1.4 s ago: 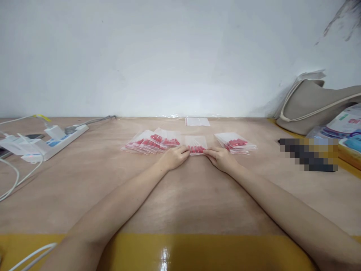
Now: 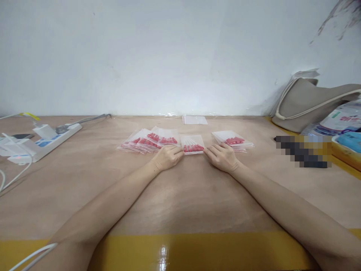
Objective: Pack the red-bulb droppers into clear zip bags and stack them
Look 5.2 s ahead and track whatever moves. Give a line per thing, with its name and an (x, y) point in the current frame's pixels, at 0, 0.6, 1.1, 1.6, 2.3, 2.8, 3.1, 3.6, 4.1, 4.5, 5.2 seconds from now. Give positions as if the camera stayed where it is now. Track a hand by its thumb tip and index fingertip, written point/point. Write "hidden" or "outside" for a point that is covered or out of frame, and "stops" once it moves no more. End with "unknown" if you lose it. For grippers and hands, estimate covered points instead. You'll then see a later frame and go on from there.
clear zip bag of red droppers: (192, 145) (196, 144) (219, 139) (221, 137) (221, 137) (221, 137) (221, 137) (221, 137) (221, 137) hidden hidden
clear zip bag of red droppers: (167, 137) (167, 137) (171, 139) (182, 142) (184, 141) (183, 140) (184, 141) (186, 142) (183, 142) (215, 135) (217, 136)
clear zip bag of red droppers: hidden hidden hidden (157, 135) (157, 135) (157, 135) (157, 135) (157, 135) (157, 135) (158, 137) (178, 141)
left hand: (184, 153)/(183, 155) (185, 154)/(186, 143) (176, 147)/(178, 145) (179, 152)/(180, 143) (174, 149)/(174, 151) (174, 148)/(176, 149) (173, 148)/(175, 150) (173, 149)/(175, 150) (175, 151)/(177, 143) (166, 146)/(161, 138) (178, 151)/(181, 145)
right hand: (208, 151)/(208, 153) (206, 148)/(199, 146) (224, 145)/(222, 141) (194, 149)/(195, 150) (198, 146)/(198, 150) (178, 149)/(179, 151) (182, 148)/(184, 151) (201, 147)/(202, 152) (188, 146)/(182, 144) (225, 137)/(216, 134) (188, 150)/(186, 148)

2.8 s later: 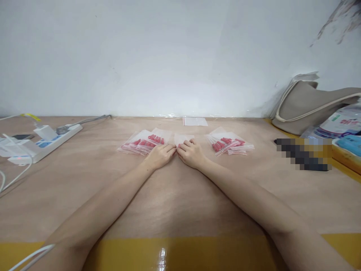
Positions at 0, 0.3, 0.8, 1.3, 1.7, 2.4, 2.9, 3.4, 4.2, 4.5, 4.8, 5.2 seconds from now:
clear zip bag of red droppers: (184, 142) (185, 143) (187, 144) (183, 143) (215, 137) stops
clear zip bag of red droppers: (158, 137) (158, 137) (158, 137) (158, 137) (158, 139) (179, 143) (181, 143) (181, 143) (180, 143) (181, 143) (182, 144) (184, 145)
left hand: (174, 150)/(176, 150) (173, 150)/(175, 151) (173, 150)/(176, 152) (176, 153)/(177, 144) (167, 148)/(161, 140) (178, 153)/(182, 147) (173, 152)/(174, 152) (172, 151)/(172, 153) (171, 150)/(173, 151) (171, 151)/(172, 152) (172, 151)/(173, 152) (176, 157)/(176, 150)
right hand: (178, 150)/(179, 152) (183, 150)/(185, 152) (201, 149)/(203, 154) (189, 148)/(182, 145) (225, 139)/(217, 136) (188, 152)/(187, 150) (191, 150)/(191, 151) (194, 148)/(193, 152) (178, 149)/(178, 150) (192, 147)/(191, 150) (193, 149)/(197, 151) (196, 149)/(189, 149)

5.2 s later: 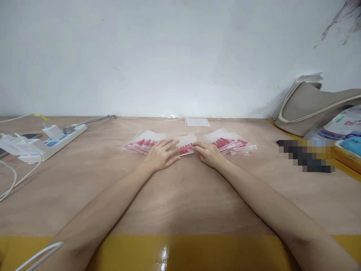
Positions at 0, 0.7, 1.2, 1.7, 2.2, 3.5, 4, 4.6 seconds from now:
clear zip bag of red droppers: (187, 145) (213, 141) (213, 139) (213, 139) (213, 139) (213, 139) (213, 139) hidden
clear zip bag of red droppers: (152, 139) (160, 142) (179, 144) (180, 144) (181, 144) (181, 144) (182, 144) (194, 137)
left hand: (179, 156)/(179, 150) (168, 150)/(165, 145) (178, 157)/(178, 147) (174, 155)/(177, 154) (170, 151)/(173, 151) (172, 152)/(172, 153) (173, 151)/(169, 154) (166, 147)/(163, 139)
right hand: (199, 150)/(191, 149) (221, 146)/(219, 141) (189, 153)/(190, 154) (193, 155)/(186, 152) (191, 150)/(190, 151) (178, 151)/(179, 152) (195, 148)/(196, 151) (206, 139)/(199, 139)

